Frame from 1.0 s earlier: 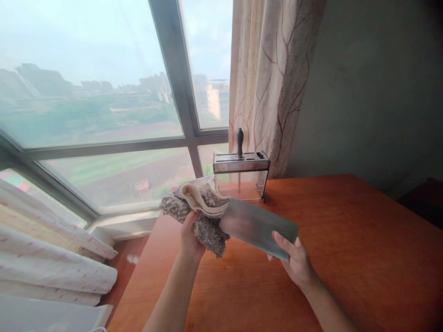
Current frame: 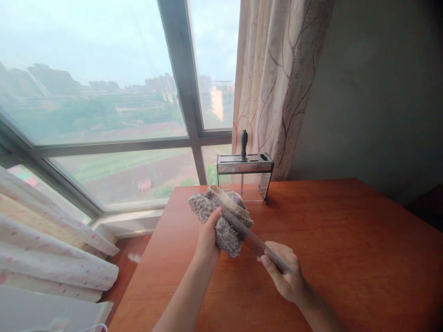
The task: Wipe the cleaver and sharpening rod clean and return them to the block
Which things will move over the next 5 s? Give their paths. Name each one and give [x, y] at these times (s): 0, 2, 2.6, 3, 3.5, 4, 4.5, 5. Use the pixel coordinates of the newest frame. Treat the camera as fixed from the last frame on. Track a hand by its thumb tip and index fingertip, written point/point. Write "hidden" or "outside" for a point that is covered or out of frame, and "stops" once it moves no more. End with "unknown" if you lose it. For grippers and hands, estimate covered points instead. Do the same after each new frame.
steel cleaver: [252, 241] [255, 232] [263, 217] [254, 224] [246, 215] [243, 213] [244, 210] [245, 208]
fluffy grey cloth: [220, 218] [221, 208] [182, 207] [213, 217] [235, 231] [219, 218] [225, 220] [233, 224]
left hand: [222, 210]/[223, 207] [223, 217]/[222, 210] [184, 204]/[182, 196] [213, 206]/[218, 200] [237, 216]/[237, 209] [200, 205]/[221, 197] [218, 212]/[232, 210] [229, 214]/[232, 208]
right hand: [265, 259]/[260, 266] [268, 248]/[267, 260] [287, 233]/[282, 240] [273, 240]/[265, 240] [259, 246]/[255, 252] [269, 239]/[259, 264] [266, 242]/[256, 256] [258, 246]/[254, 259]

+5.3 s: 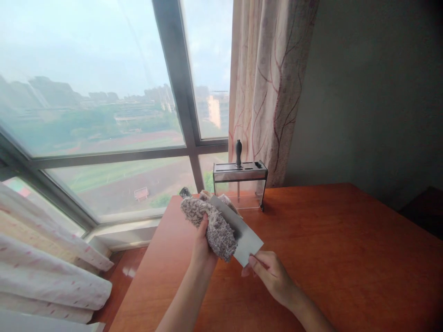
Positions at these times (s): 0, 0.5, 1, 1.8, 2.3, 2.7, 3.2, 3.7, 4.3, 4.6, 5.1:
steel cleaver: [231, 220] [232, 214] [232, 204] [235, 200] [235, 198] [238, 160] [224, 138] [224, 140] [223, 148] [224, 160] [225, 186]
fluffy grey cloth: [211, 226] [221, 229] [226, 229] [235, 235] [234, 233] [233, 237] [231, 237] [232, 239] stops
left hand: [210, 216]/[215, 213] [219, 219]/[226, 216] [226, 224]/[226, 217] [241, 234]/[238, 225] [242, 236]/[238, 224] [239, 235]/[235, 224] [236, 230]/[233, 226] [236, 232]/[235, 227] stops
right hand: [250, 257]/[245, 277] [252, 257]/[247, 276] [255, 259]/[257, 275] [222, 189]/[234, 185] [223, 172]/[232, 172] [215, 120]/[228, 124] [203, 99]/[215, 96] [205, 102]/[215, 98] [205, 113]/[216, 110] [208, 130]/[219, 128] [211, 152]/[221, 150]

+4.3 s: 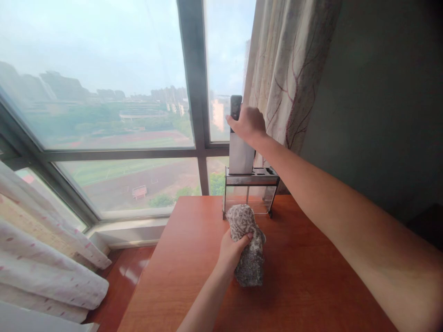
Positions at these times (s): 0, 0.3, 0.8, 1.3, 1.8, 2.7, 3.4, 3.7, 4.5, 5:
steel cleaver: [240, 151] [239, 163] [238, 189] stops
fluffy grey cloth: [247, 243] [249, 243] [249, 243] [249, 244] [248, 243] [243, 236] [243, 236] [245, 237] [270, 272] [276, 282]
black-handled sharpening rod: [248, 193] [248, 193] [248, 193] [248, 193] [248, 193] [251, 167] [270, 168] [289, 169] [275, 222] [276, 225]
left hand: [252, 235]/[249, 231] [253, 236]/[250, 231] [254, 236]/[250, 231] [254, 235]/[250, 230] [253, 234]/[249, 230] [224, 221]/[244, 219] [225, 222]/[245, 221] [229, 222]/[251, 222] [268, 254]/[277, 247] [273, 272]/[281, 255]
right hand: [228, 117]/[238, 115] [229, 133]/[238, 132] [228, 154]/[237, 153] [228, 163]/[237, 161] [235, 160]/[242, 155] [248, 152]/[253, 152] unknown

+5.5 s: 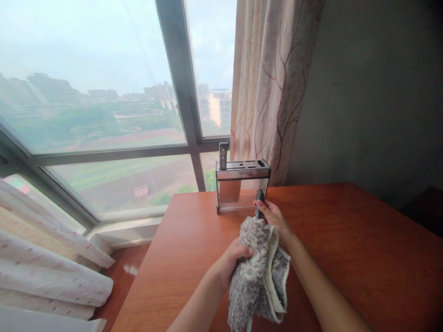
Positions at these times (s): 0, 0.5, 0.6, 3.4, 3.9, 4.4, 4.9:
fluffy grey cloth: [259, 271] [254, 271] [255, 273] [199, 220] [199, 221] [201, 224] [192, 214]
black-handled sharpening rod: [258, 217] [258, 218] [262, 218] [239, 221] [239, 221] [242, 220] [225, 218]
left hand: [254, 255]/[266, 239] [255, 242]/[265, 234] [259, 248]/[268, 239] [183, 211]/[194, 201] [183, 212]/[191, 201] [185, 210]/[199, 198] [168, 213]/[184, 198]
right hand: [258, 202]/[257, 206] [258, 201]/[257, 206] [266, 198]/[264, 202] [273, 214]/[265, 223] [270, 228]/[265, 219] [277, 214]/[270, 220] [263, 224]/[254, 225]

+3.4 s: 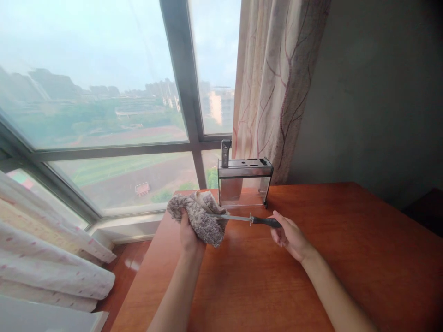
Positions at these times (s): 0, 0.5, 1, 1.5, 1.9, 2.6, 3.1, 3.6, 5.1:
fluffy grey cloth: [201, 217] [200, 218] [203, 221] [194, 211] [190, 211] [207, 213] [199, 214] [182, 217] [201, 212]
black-handled sharpening rod: [241, 219] [241, 219] [244, 218] [227, 215] [254, 213] [231, 228] [225, 229] [216, 231] [226, 232]
left hand: [185, 208]/[196, 198] [185, 209]/[193, 198] [187, 206]/[201, 195] [171, 210]/[186, 195] [169, 211]/[184, 196] [196, 208]/[205, 200] [193, 207]/[200, 200] [167, 213]/[177, 201] [208, 210]/[206, 207]
right hand: [275, 212]/[267, 222] [273, 226]/[267, 217] [280, 212]/[272, 218] [266, 222]/[256, 223] [297, 207]/[285, 211] [247, 236]/[242, 246] [247, 245]/[240, 232] [244, 246]/[239, 241] [239, 249]/[235, 238]

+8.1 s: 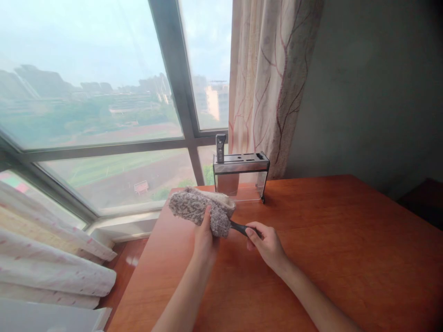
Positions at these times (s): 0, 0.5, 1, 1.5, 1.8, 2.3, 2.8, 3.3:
fluffy grey cloth: [202, 209] [188, 208] [199, 210] [197, 209] [190, 209] [201, 212] [182, 208] [189, 208]
black-handled sharpening rod: [231, 224] [217, 221] [227, 222] [226, 217] [223, 214] [232, 219] [226, 214] [233, 215]
left hand: [208, 207]/[208, 203] [195, 204]/[195, 202] [207, 207]/[206, 204] [207, 205]/[204, 202] [200, 204]/[198, 202] [211, 208]/[208, 205] [191, 203]/[189, 200] [201, 204]/[197, 201]
right hand: [248, 228]/[243, 233] [245, 237]/[242, 228] [250, 233]/[244, 224] [256, 222]/[251, 222] [258, 224]/[255, 216] [253, 227]/[249, 220] [262, 221]/[259, 213] [271, 209]/[272, 227]

